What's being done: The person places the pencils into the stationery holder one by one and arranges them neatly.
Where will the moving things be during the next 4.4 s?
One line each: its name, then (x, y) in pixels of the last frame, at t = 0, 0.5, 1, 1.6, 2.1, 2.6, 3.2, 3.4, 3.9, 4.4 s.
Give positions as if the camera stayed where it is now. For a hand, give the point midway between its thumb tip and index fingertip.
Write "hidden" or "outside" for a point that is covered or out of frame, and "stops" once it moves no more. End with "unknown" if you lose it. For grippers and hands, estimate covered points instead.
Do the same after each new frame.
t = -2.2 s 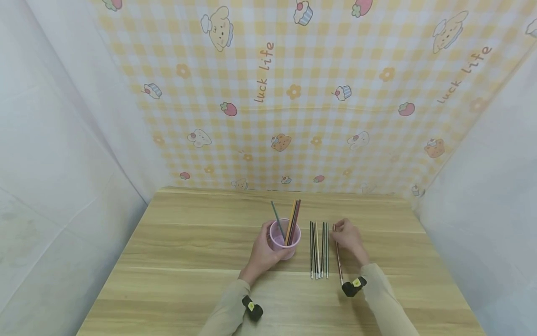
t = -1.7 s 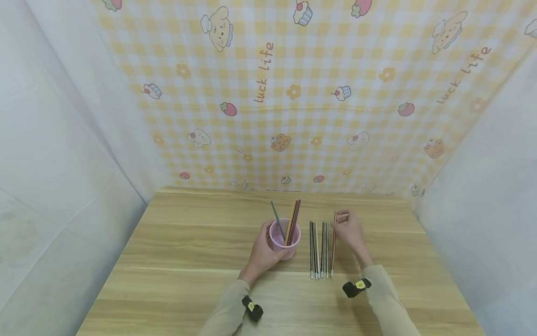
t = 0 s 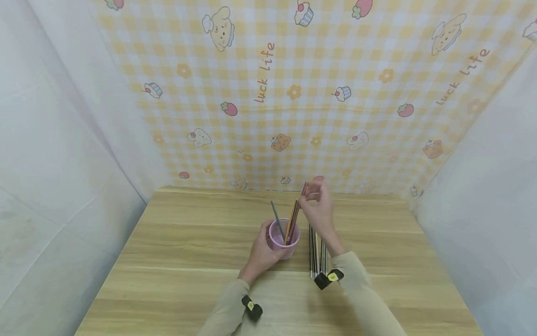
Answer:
red striped pencil: (296, 211) (294, 219) stops
green pencil: (326, 258) (326, 258) (326, 258) (326, 258) (326, 258) (326, 258) (326, 258) (327, 246) (335, 253) (337, 255)
right hand: (302, 193) (296, 203) (297, 206) (314, 202) (324, 209) (329, 219) (328, 231) (328, 233) stops

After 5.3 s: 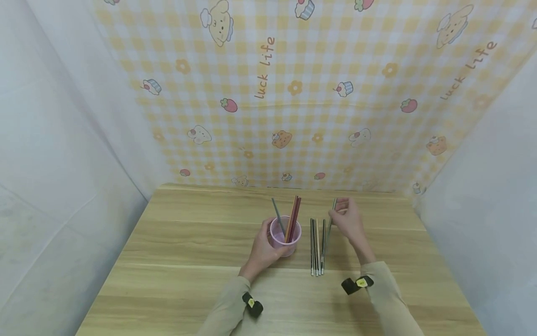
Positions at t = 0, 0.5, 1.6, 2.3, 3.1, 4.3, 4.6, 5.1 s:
green pencil: (329, 230) (324, 212) (299, 216) stops
black striped pencil: (323, 247) (323, 247) (323, 247) (323, 247) (323, 247) (330, 249) (332, 246) (329, 235)
right hand: (332, 207) (331, 194) (303, 203) (305, 210) (324, 214) (324, 231) (327, 224) (326, 212)

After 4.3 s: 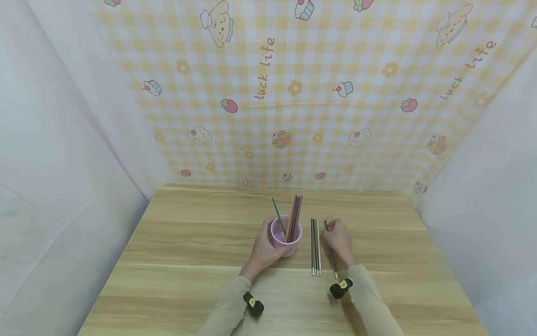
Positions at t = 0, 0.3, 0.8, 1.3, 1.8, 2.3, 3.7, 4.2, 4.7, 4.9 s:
black striped pencil: (331, 249) (333, 246) (329, 235) (324, 222) (316, 205) (302, 209) (294, 218) stops
right hand: (325, 231) (327, 224) (327, 212) (326, 201) (321, 188) (307, 194) (311, 211) (318, 219) (319, 229) (319, 231)

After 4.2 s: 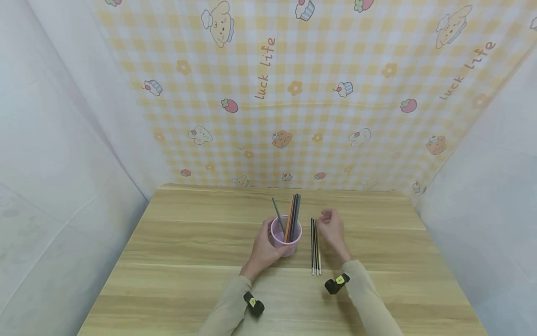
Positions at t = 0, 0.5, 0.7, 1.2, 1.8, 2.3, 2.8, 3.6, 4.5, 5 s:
yellow pencil: (319, 246) (319, 246) (321, 248) (323, 250) (326, 248) (322, 235) (317, 217) (307, 204) (297, 219) (294, 218)
right hand: (318, 218) (319, 229) (319, 231) (319, 232) (320, 227) (320, 212) (320, 196) (312, 188) (299, 207) (302, 211)

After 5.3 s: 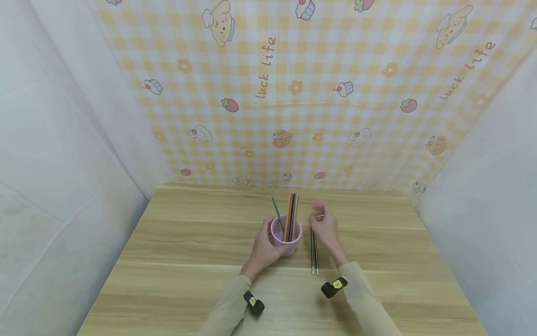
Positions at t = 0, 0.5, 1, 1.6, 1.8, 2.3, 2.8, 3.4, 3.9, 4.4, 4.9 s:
black and yellow striped pencil: (315, 247) (315, 247) (315, 247) (321, 249) (323, 249) (324, 247) (322, 236) (319, 221) (314, 201) (298, 208) (290, 219)
right hand: (310, 214) (314, 222) (315, 230) (317, 233) (317, 233) (318, 228) (318, 217) (319, 203) (319, 189) (302, 195) (292, 206)

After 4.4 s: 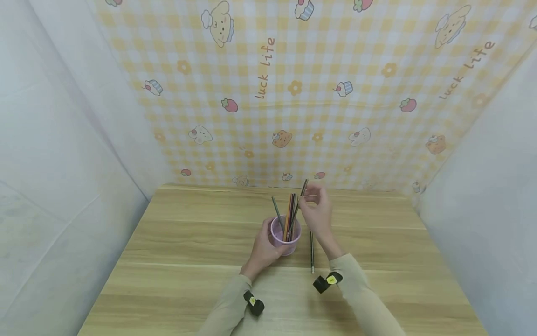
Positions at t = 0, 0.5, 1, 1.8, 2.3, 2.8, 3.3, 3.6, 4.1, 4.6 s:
black and yellow striped pencil: (298, 208) (290, 218) (284, 219) stops
dark striped pencil: (312, 248) (312, 248) (312, 248) (312, 248) (312, 248) (313, 246) (315, 248) (317, 248) (317, 241) (314, 232)
right hand: (301, 195) (292, 206) (303, 207) (314, 214) (313, 226) (310, 233) (310, 236) (310, 234) (312, 225) (312, 216)

